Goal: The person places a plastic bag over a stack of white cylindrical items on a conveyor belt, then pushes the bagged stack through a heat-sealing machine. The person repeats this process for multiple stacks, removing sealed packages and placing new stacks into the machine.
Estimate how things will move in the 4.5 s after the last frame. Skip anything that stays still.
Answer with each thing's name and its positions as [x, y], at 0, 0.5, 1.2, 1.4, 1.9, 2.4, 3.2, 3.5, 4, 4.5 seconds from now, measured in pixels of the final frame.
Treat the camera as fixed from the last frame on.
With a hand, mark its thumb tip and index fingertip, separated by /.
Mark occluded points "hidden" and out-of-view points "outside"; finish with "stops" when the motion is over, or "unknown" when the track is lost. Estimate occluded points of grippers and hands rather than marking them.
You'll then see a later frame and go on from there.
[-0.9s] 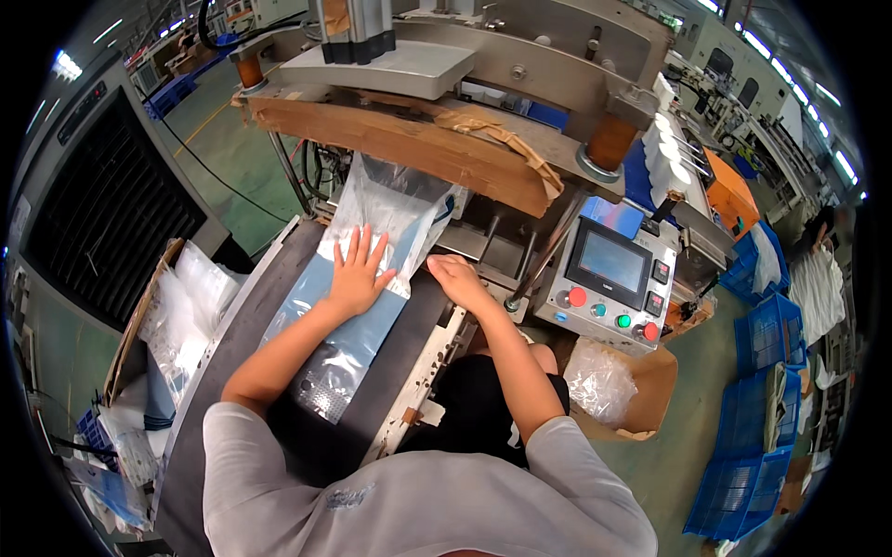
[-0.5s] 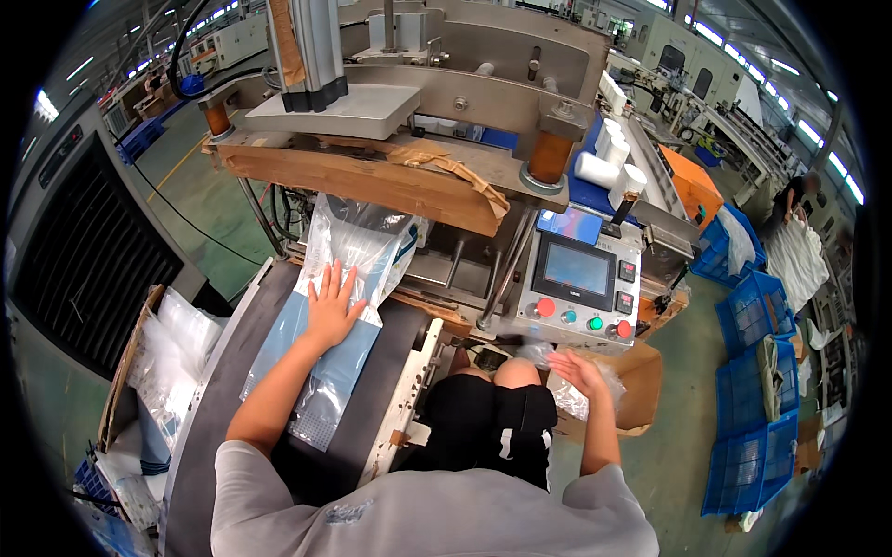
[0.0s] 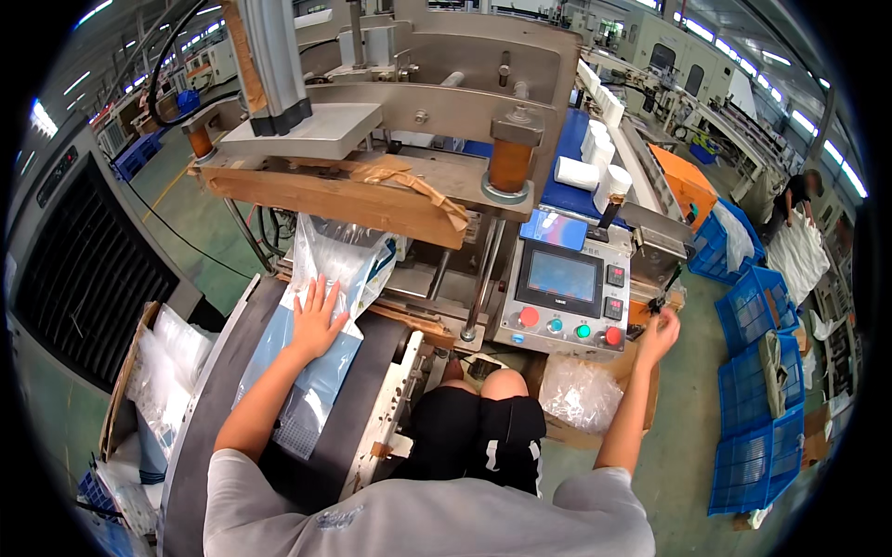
clear and blue printed plastic bag: [318, 331] [309, 328] [288, 347] [277, 380] [277, 391] [275, 393] [296, 356] [281, 366] stops
clear and blue printed plastic bag: hidden hidden hidden hidden hidden hidden [156, 389] [156, 389] [156, 389] [161, 366]
white paper roll: [577, 174] [577, 172] [591, 147] [593, 150] hidden hidden hidden hidden hidden hidden
left hand: [345, 318]/[336, 283] [327, 315]/[305, 279] [292, 350]/[284, 314] [270, 393]/[262, 356] [283, 384]/[277, 340] [290, 379]/[282, 335] [319, 328]/[311, 290] [231, 321]/[239, 298] [176, 411]/[180, 416] [175, 286]/[182, 281]
right hand: [651, 318]/[658, 311] [552, 167]/[544, 155] [584, 154]/[592, 141] [589, 155]/[596, 154] [627, 208]/[624, 201] [489, 402]/[485, 396] [495, 394]/[491, 391] [499, 395]/[496, 392] [493, 393]/[489, 389] [467, 376]/[460, 366]

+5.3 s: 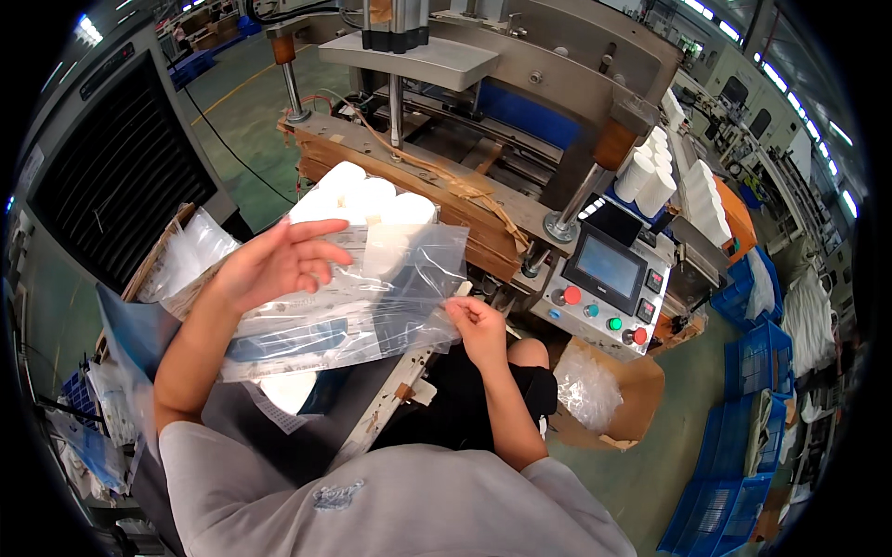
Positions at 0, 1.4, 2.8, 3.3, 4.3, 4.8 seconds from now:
clear and blue printed plastic bag: [334, 309] [357, 275] [393, 228] stops
clear plastic offcut strip: hidden [391, 201] hidden hidden [459, 261] [599, 382]
left hand: [293, 225]/[342, 227] [295, 276]/[296, 240] [396, 136]/[398, 135] [404, 129]/[403, 118] [410, 243]/[402, 205] unknown
right hand: [454, 305]/[451, 303] [497, 264]/[484, 264] [506, 163]/[500, 167] [479, 173]/[492, 163] [501, 276]/[482, 280] [615, 381]/[612, 384]

